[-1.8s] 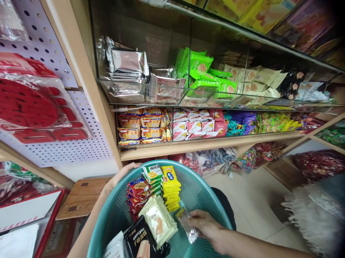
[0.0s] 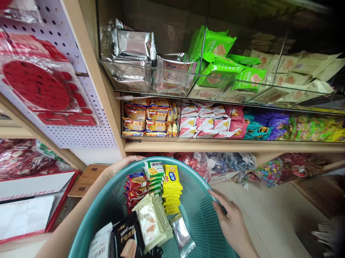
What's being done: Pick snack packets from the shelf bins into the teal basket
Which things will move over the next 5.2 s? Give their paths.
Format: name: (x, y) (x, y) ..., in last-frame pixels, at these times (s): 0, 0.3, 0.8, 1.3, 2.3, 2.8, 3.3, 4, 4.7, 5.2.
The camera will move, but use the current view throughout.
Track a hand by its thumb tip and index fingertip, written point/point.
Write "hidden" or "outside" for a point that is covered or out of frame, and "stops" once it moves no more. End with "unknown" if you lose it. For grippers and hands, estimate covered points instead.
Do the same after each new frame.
teal plastic basket: (156, 219) (157, 218) (159, 219) (160, 221) (159, 223) (159, 225) (158, 226) (157, 224) (158, 219) (159, 230)
silver foil snack packet: (183, 235) (183, 235) (183, 235) (184, 232) (183, 230) (183, 229) (183, 229) (183, 227) (181, 224) (182, 228)
right hand: (214, 201)/(208, 190) (217, 202)/(209, 196) (220, 209)/(214, 202) (185, 216)/(185, 202) (180, 208)/(186, 202) (184, 206)/(188, 201) unknown

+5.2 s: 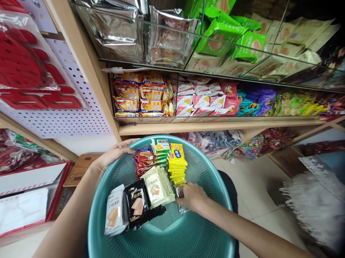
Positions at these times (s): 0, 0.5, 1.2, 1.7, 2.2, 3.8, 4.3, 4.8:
teal plastic basket: (163, 201) (162, 201) (164, 200) (163, 203) (164, 203) hidden hidden (160, 143)
silver foil snack packet: (182, 199) (184, 207) (158, 228) (160, 226) (163, 223) hidden hidden hidden
right hand: (180, 200)/(182, 199) (190, 214)/(188, 204) (166, 225)/(166, 224) (172, 226)/(171, 217) (163, 233)/(173, 215) outside outside outside

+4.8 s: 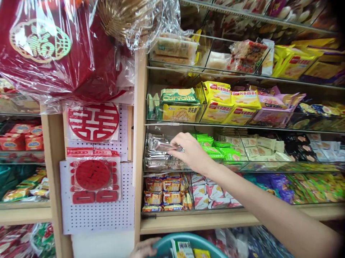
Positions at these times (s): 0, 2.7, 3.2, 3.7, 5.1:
teal plastic basket: (186, 247) outside outside (175, 256) outside
silver foil snack packet: hidden (158, 144) (158, 144) (158, 144) (181, 173)
left hand: (153, 251)/(161, 237) (141, 250)/(151, 225) (144, 242)/(151, 232) (156, 228)/(152, 239) (152, 230)/(148, 242)

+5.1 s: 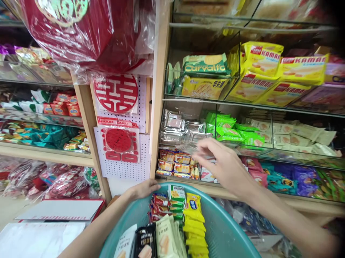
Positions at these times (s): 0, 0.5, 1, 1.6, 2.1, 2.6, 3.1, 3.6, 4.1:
teal plastic basket: (178, 226) outside outside (183, 256) (182, 249) (176, 222) (180, 211) (180, 209) (182, 216)
silver foil snack packet: (193, 148) (184, 223) outside hidden hidden hidden hidden hidden hidden

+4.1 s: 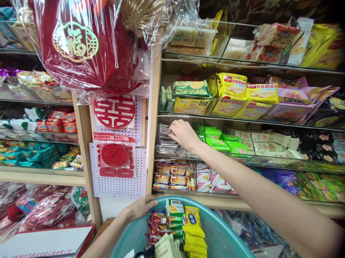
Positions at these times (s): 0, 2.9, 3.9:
teal plastic basket: (181, 231) (162, 241) (178, 221)

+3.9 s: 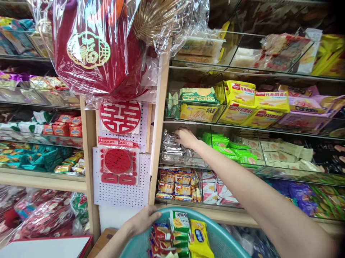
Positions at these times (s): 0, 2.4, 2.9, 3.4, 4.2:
teal plastic basket: (184, 237) outside outside outside (182, 239)

